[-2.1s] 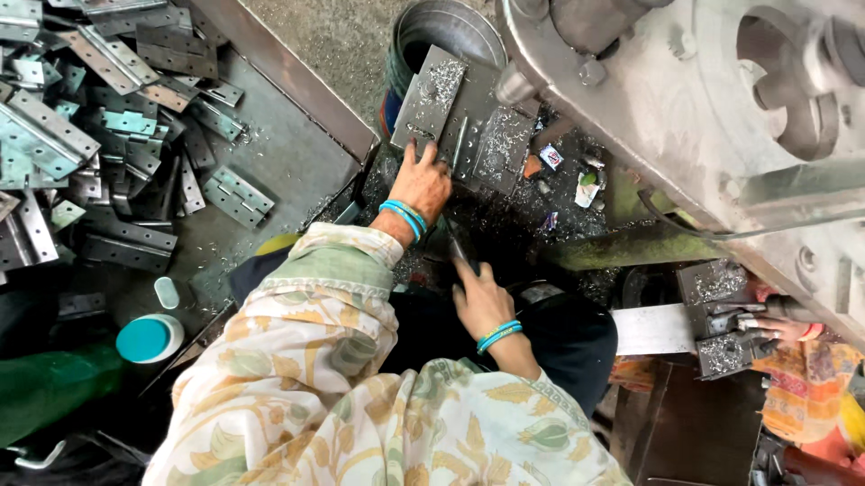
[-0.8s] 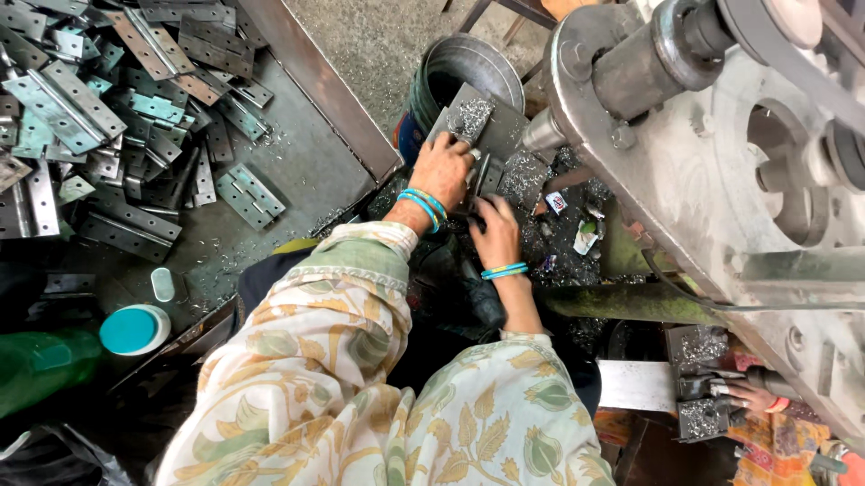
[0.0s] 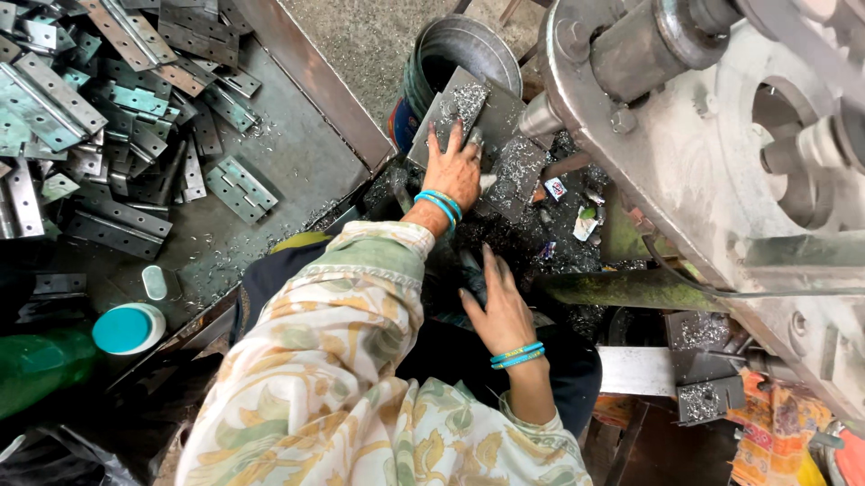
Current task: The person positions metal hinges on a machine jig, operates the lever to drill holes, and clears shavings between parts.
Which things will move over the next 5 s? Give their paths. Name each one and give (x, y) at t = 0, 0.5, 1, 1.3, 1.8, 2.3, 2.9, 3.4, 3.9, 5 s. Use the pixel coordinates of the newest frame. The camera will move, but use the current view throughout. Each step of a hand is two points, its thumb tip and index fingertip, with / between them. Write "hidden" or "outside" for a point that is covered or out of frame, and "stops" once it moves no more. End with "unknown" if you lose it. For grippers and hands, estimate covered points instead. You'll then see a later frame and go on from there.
small steel hinge: (477, 157) (483, 150) (482, 144) (487, 143) (487, 138) (496, 129) (504, 123) stops
small greenish steel hinge: (241, 190) (241, 190) (241, 190) (241, 190) (241, 190) (241, 190) (241, 190) (241, 190) (262, 176) (481, 161)
bent metal lever with black grip: (474, 277) (464, 291) (443, 296) (464, 280) (446, 294) (442, 307) (445, 310) (474, 284) (469, 284) (468, 275)
left hand: (474, 175)/(472, 153) (468, 181)/(467, 168) (460, 182)/(459, 171) (465, 176)/(467, 164) (470, 167)/(470, 157) (471, 164)/(472, 148) (485, 158)/(485, 134) (311, 176)/(298, 159) (271, 190)/(199, 179) (455, 191)/(453, 177)
right hand: (463, 291)/(489, 245) (455, 316)/(474, 282) (432, 325)/(452, 286) (457, 316)/(468, 273) (439, 324)/(447, 289) (434, 337)/(441, 306) (431, 335)/(440, 304) (470, 301)/(474, 272) (466, 301)/(468, 273) (459, 301)/(468, 267)

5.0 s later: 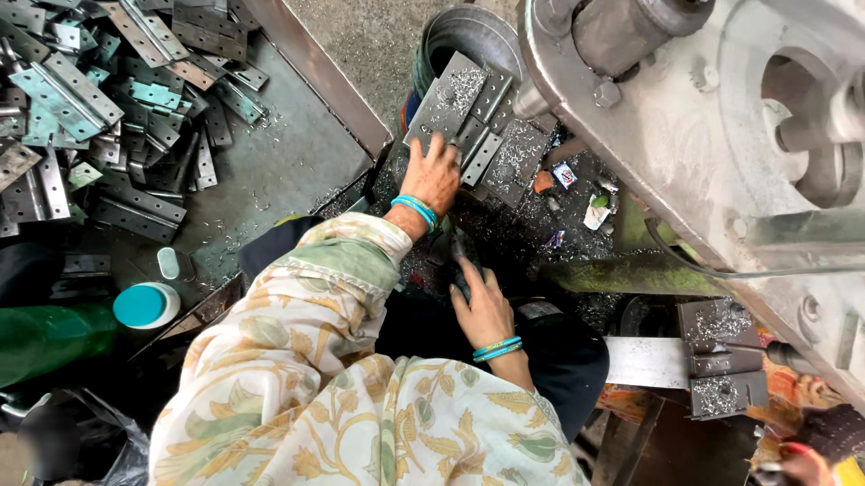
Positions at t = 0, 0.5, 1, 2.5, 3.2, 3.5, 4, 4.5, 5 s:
small greenish steel hinge: (473, 149) (475, 137) (476, 125) (482, 118) (486, 105) (479, 133) (466, 163) (502, 177) (465, 153)
bent metal lever with black grip: (465, 265) (459, 266) (459, 282) (438, 304) (441, 298) (467, 266) (461, 266) (472, 274) (472, 274)
left hand: (451, 181)/(449, 167) (461, 169)/(457, 166) (457, 163)/(457, 154) (469, 149)/(468, 142) (474, 146)/(472, 135) (460, 168)/(459, 160) (454, 191)/(457, 174) (478, 158)/(476, 148) (460, 192)/(462, 163)
right hand: (453, 290)/(462, 256) (452, 290)/(459, 256) (444, 308)/(452, 275) (431, 335)/(431, 297) (434, 330)/(432, 295) (456, 288)/(462, 256) (453, 285)/(466, 248) (529, 198)/(542, 186) (473, 208)/(475, 186)

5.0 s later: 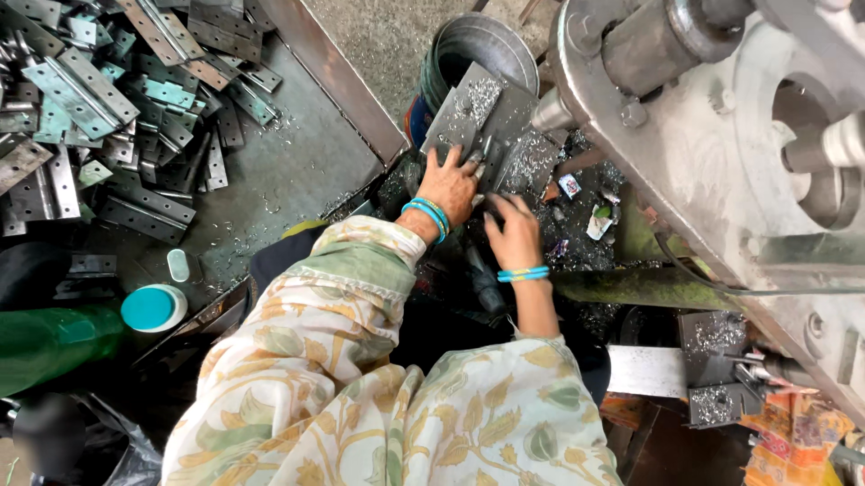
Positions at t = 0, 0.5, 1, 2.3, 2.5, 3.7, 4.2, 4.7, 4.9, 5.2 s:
small greenish steel hinge: (484, 162) (486, 152) (488, 148) (498, 112) (502, 119) stops
long steel hinge: (80, 92) (80, 92) (80, 92) (80, 92) (80, 92) (72, 118) (153, 67) (494, 171) (490, 167) (487, 153)
bent metal lever with black grip: (482, 281) (476, 274) (456, 300) (470, 280) (484, 269) (485, 278) (487, 279) (488, 271) stops
left hand: (473, 199)/(475, 171) (472, 177)/(470, 170) (475, 174)/(472, 165) (482, 152)/(483, 137) (487, 152)/(489, 135) (173, 122)/(147, 93) (209, 121)/(207, 91) (483, 206)/(497, 189) (471, 204)/(477, 187) (476, 207)/(470, 191)
right hand: (487, 215)/(490, 194) (466, 295)/(483, 252) (446, 324)/(441, 291) (458, 309)/(458, 279) (478, 295)/(479, 267) (484, 300)/(487, 267) (482, 298)/(487, 265) (477, 290)/(483, 255) stops

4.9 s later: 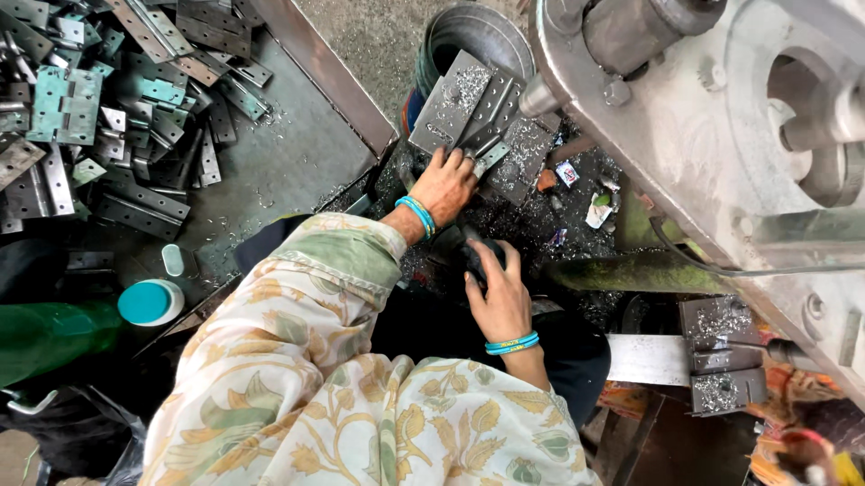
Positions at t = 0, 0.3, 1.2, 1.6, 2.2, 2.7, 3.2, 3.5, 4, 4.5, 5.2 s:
long steel hinge: (480, 153) (477, 139) (492, 112) (497, 115) (498, 111) (497, 105) (480, 136) (470, 153) (477, 154) (489, 147) (507, 172)
bent metal lever with black grip: (481, 254) (482, 252) (462, 275) (444, 301) (447, 297) (437, 301) (464, 266) (463, 266) (462, 260) (466, 253) (473, 283)
left hand: (466, 193)/(472, 175) (471, 196)/(465, 180) (468, 165)/(465, 154) (472, 155)/(476, 138) (475, 146)/(475, 135) (483, 140)/(484, 125) (461, 176)/(459, 166) (452, 185)/(449, 170) (456, 186)/(461, 166) (458, 194)/(464, 181) (448, 150)/(452, 119)
right hand: (468, 275)/(474, 239) (468, 273)/(474, 237) (455, 311)/(469, 266) (434, 328)/(440, 286) (437, 330)/(435, 294) (432, 324)/(425, 290) (454, 298)/(456, 263) (453, 297)/(455, 262) (456, 281)/(471, 243) (459, 273)/(475, 247) (513, 201)/(524, 186)

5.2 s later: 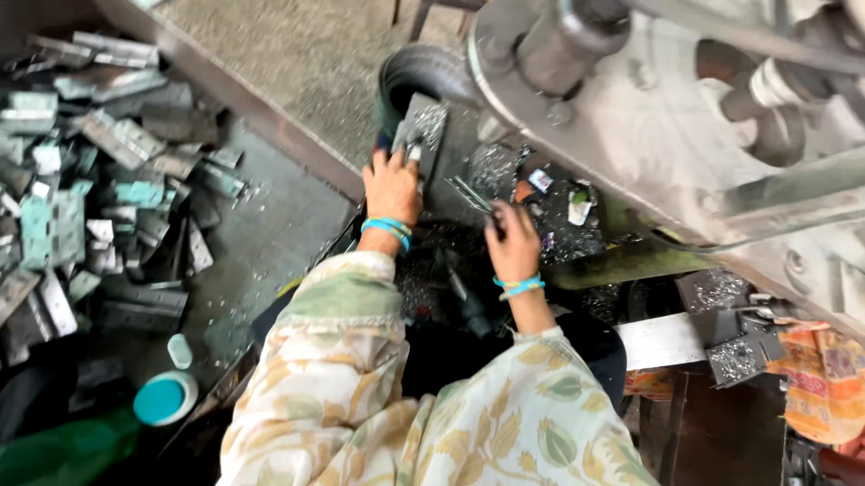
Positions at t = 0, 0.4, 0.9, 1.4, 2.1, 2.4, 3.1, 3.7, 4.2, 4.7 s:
long steel hinge: (473, 197) (443, 185) (445, 168) (451, 159) (447, 140) (452, 133) (456, 127) stops
bent metal lever with black grip: (470, 308) (470, 308) (442, 312) (438, 311) (446, 304) (449, 300) (462, 285) (473, 287) (515, 311) (500, 293)
left hand: (416, 188)/(412, 159) (429, 222)/(428, 201) (436, 199)/(435, 184) (440, 185)/(440, 169) (439, 183)/(435, 171) (448, 179)/(442, 167) (289, 182)/(281, 163) (147, 115)/(129, 93) unknown
right hand: (486, 222)/(492, 206) (446, 249)/(452, 216) (432, 338)/(442, 292) (431, 335)/(440, 294) (442, 323)/(444, 297) (441, 325)/(443, 304) (455, 297)/(457, 275) (464, 302)/(464, 277) (505, 333)/(496, 307) (493, 313)/(492, 288)

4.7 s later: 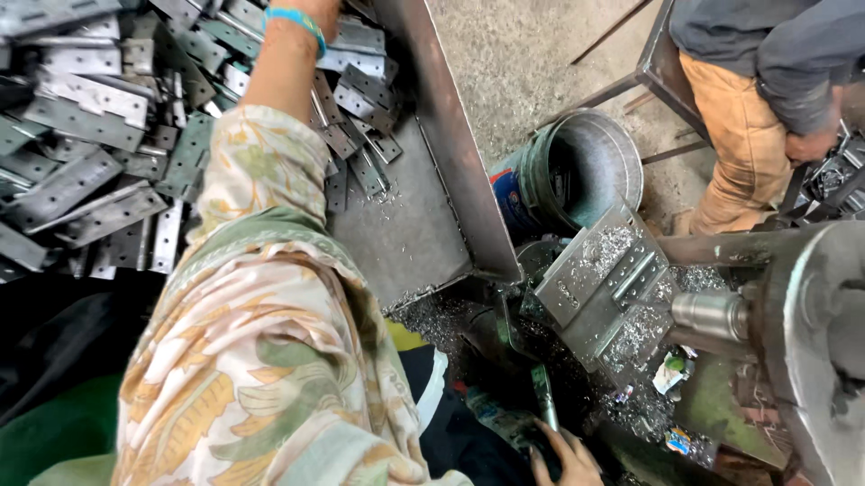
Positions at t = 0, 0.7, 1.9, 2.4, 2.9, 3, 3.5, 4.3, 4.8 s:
brownish steel hinge: hidden hidden (618, 329) (621, 319) (621, 313) (622, 307) (618, 302) (623, 293) (624, 302)
bent metal lever with black grip: (550, 435) (534, 418) (522, 406) (510, 407) (492, 409) (509, 399) (501, 406) (511, 407) (510, 414)
left hand: (326, 21)/(327, 15) (381, 195)/(387, 189) (544, 317)/(545, 301) (552, 309)/(552, 295) (555, 299)/(561, 283) (556, 291)/(563, 277) (559, 289)/(559, 276) (572, 287)/(573, 269) (560, 293)/(559, 280)
right hand: (533, 452)/(543, 423) (520, 434)/(529, 405) (502, 428)/(531, 392) (491, 427)/(522, 391) (471, 434)/(506, 395) (492, 422)/(520, 387) (480, 429)/(507, 391) (498, 421)/(508, 399) (496, 425)/(507, 405)

